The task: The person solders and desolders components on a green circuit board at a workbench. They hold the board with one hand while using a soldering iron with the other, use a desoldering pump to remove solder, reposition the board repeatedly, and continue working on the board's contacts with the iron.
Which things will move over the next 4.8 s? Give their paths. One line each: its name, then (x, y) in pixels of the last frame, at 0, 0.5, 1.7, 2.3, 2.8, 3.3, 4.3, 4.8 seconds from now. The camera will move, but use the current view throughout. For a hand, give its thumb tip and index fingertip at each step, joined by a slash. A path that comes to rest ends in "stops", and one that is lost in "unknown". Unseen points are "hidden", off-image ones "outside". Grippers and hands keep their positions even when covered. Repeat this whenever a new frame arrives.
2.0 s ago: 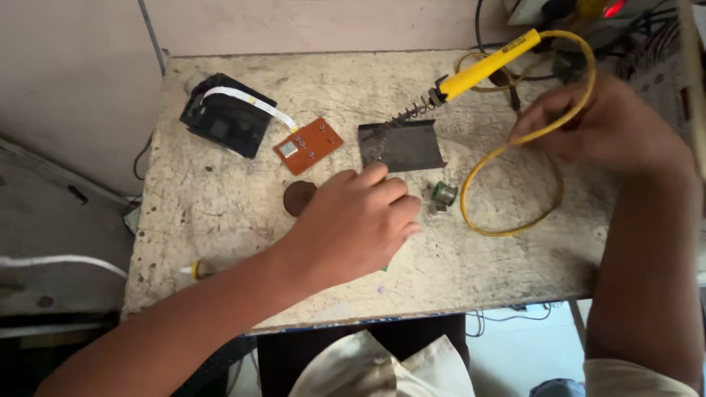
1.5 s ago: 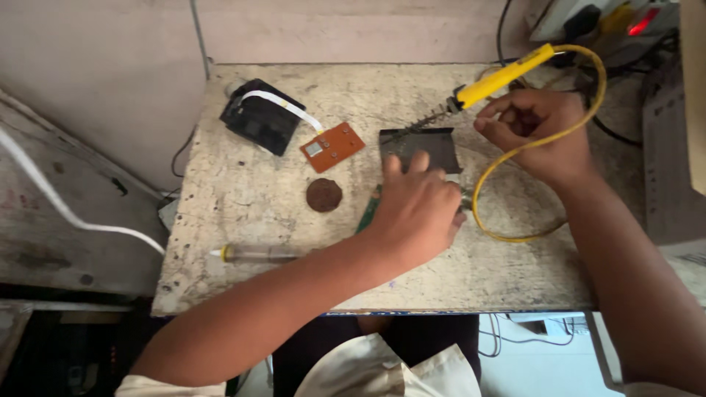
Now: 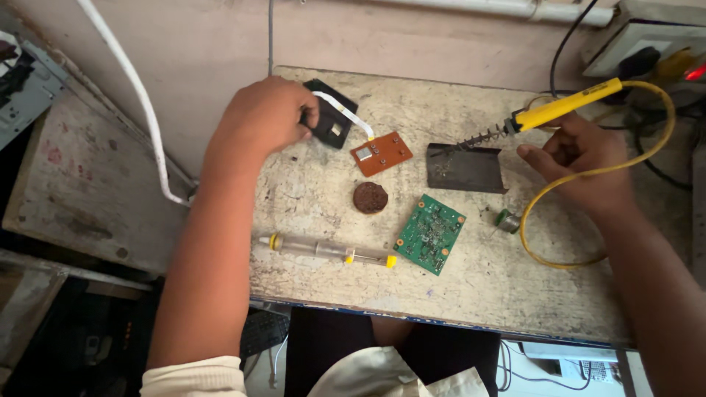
yellow soldering iron: (546, 114) (546, 114) (563, 149) (637, 138) (502, 204) (491, 208) (487, 207) (544, 192)
black plastic casing with white ribbon cable: (324, 114) (332, 92) (317, 117) stops
orange circuit board with digit display: (382, 153) (387, 139) (375, 167) stops
left hand: (312, 139)/(313, 120) (337, 110)/(340, 90) (373, 232)/(367, 191) (343, 235)/(347, 183) (340, 240)/(359, 190) (339, 238)/(361, 183) (343, 240)/(359, 184) (341, 246)/(357, 194)
right hand: (525, 151)/(548, 149) (529, 149)/(550, 139) (568, 148)/(558, 140) (663, 130)/(631, 125) (531, 212)/(512, 187) (514, 213)/(501, 194) (511, 218)/(496, 191) (585, 184)/(561, 180)

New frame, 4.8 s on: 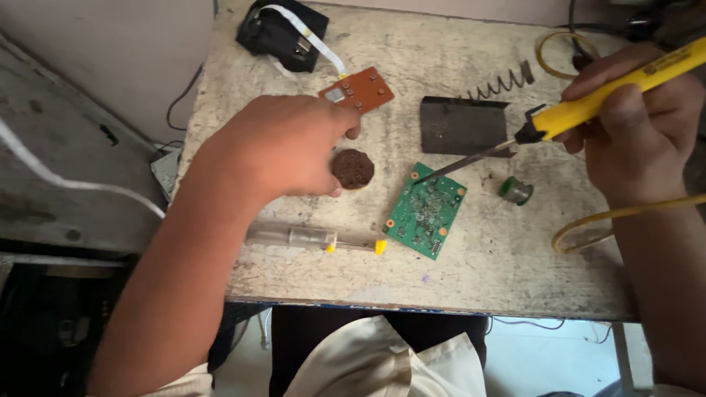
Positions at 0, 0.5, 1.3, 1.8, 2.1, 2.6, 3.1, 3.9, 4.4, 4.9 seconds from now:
yellow soldering iron: (568, 115) (613, 98) (602, 107) (625, 98) (698, 75) outside outside (685, 63) (632, 74) (631, 76)
clear desoldering pump with yellow ends: (312, 239) (312, 239) (383, 79) (429, 148) (437, 190) (476, 179) (465, 165) (438, 60) (383, 45) (385, 52)
green spool of solder wire: (515, 191) (515, 191) (515, 191) (515, 191) (515, 191) (498, 184) (485, 179) (497, 175) stops
left hand: (325, 195)/(340, 135) (338, 276)/(340, 217) (377, 65)/(403, 68) (463, 162)/(440, 159) (425, 185)/(469, 185) (466, 172)/(507, 179) (458, 183)/(483, 163) (468, 100)/(451, 80) (406, 61)/(398, 74) (412, 67)/(398, 80)
right hand: (616, 104)/(578, 104) (663, 60)/(625, 88) (669, 52)/(607, 88) outside/(646, 85) outside outside outside outside outside/(655, 54) (705, 17)/(652, 53)

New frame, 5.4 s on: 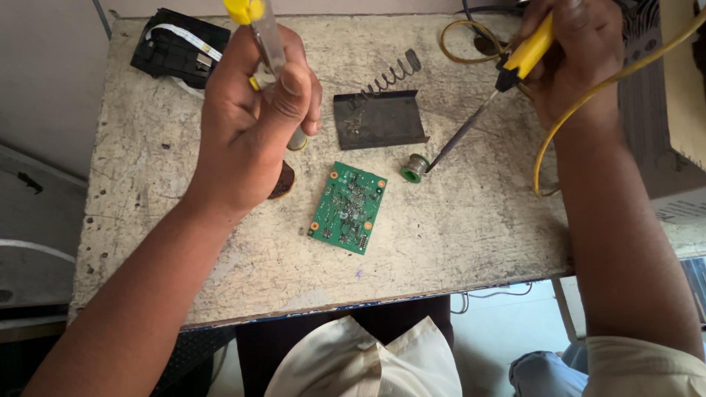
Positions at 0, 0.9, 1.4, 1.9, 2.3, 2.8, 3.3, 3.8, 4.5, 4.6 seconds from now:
yellow soldering iron: (525, 57) (524, 59) (559, 52) (549, 77) (550, 75) (552, 73) (555, 70) (558, 76) (557, 82) (554, 83)
clear desoldering pump with yellow ends: (271, 66) (267, 68) (272, 69) (279, 71) (280, 68) (282, 71) (315, 92) (403, 145) (419, 150) (419, 150)
left hand: (296, 81)/(298, 92) (289, 84)/(294, 88) (295, 84)/(295, 91) (308, 86)/(306, 91) (305, 91)/(311, 101) (307, 97)/(315, 106) (361, 112)/(343, 116) (415, 174)/(412, 148) (418, 170)/(420, 145) (418, 171)/(420, 148)
right hand: outside/(536, 47) outside/(535, 38) (596, 27)/(581, 39) (581, 65)/(559, 56) (577, 63)/(564, 56) (586, 61)/(569, 51) (577, 58)/(565, 50) (587, 56)/(569, 48) (574, 55)/(559, 53) (566, 56)/(556, 53)

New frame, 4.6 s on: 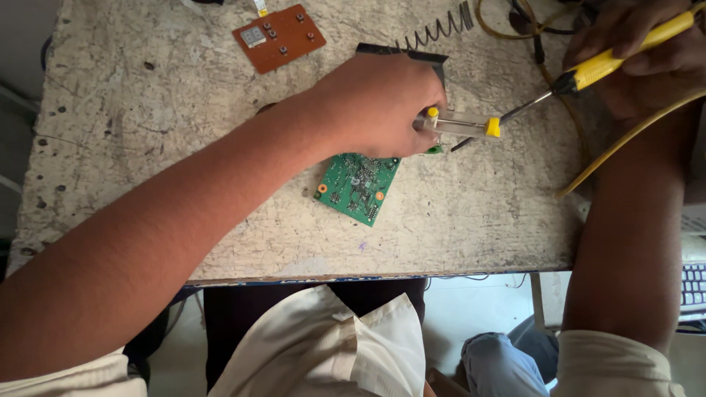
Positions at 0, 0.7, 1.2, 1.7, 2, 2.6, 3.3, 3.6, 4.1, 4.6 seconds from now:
left hand: (426, 143)/(432, 119) (431, 152)/(434, 124) (434, 155)/(430, 128) (435, 157)/(429, 130) (433, 157)/(429, 133) (435, 156)/(428, 134) (433, 156)/(428, 131) stops
right hand: (618, 42)/(609, 36) (645, 30)/(626, 31) (630, 35)/(612, 39) (634, 30)/(610, 35) (632, 31)/(606, 33) (622, 25)/(594, 29) (630, 27)/(602, 31) (629, 31)/(603, 35) (626, 38)/(601, 42) (625, 34)/(596, 41)

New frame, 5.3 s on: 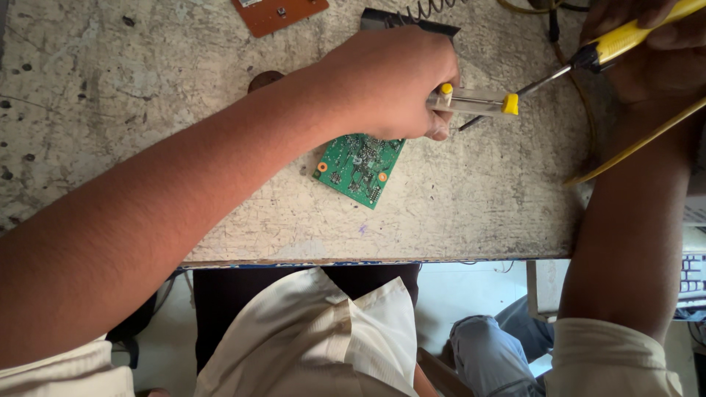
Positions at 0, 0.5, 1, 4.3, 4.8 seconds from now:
yellow soldering iron: (619, 42) (619, 42) (617, 41) (618, 40) (610, 22)
clear desoldering pump with yellow ends: (442, 99) (443, 99) (442, 99) (443, 95) (413, 63)
right hand: (659, 5)/(619, 16) outside/(619, 12) outside/(618, 10) outside/(609, 2) outside/(587, 23)

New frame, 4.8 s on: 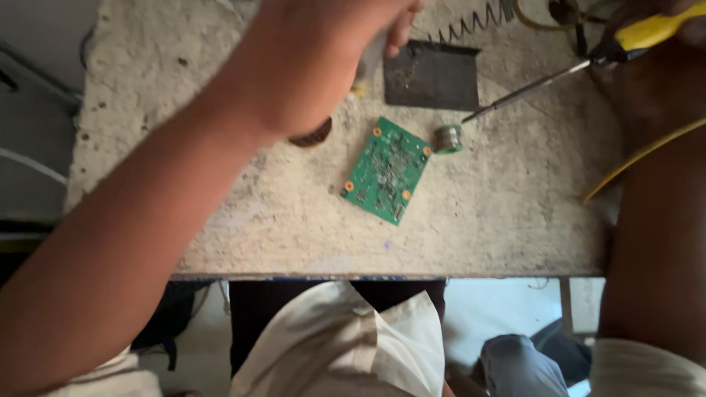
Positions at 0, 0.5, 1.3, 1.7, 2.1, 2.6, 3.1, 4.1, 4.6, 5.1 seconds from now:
yellow soldering iron: (642, 35) (600, 47) (558, 53) (556, 55) (570, 57) (570, 59) (572, 59) (575, 60) (578, 64) (586, 74)
clear desoldering pump with yellow ends: (437, 85) (383, 37) (385, 48) (391, 53) (400, 59) (404, 65) (405, 67) (406, 73) stops
right hand: (675, 4)/(617, 36) (645, 15)/(597, 43) (614, 14)/(569, 38) (612, 21)/(574, 43) (628, 14)/(588, 43) (631, 19)/(591, 46) (635, 22)/(590, 46) (637, 25)/(588, 46) (637, 35)/(591, 52) (644, 58)/(602, 62)

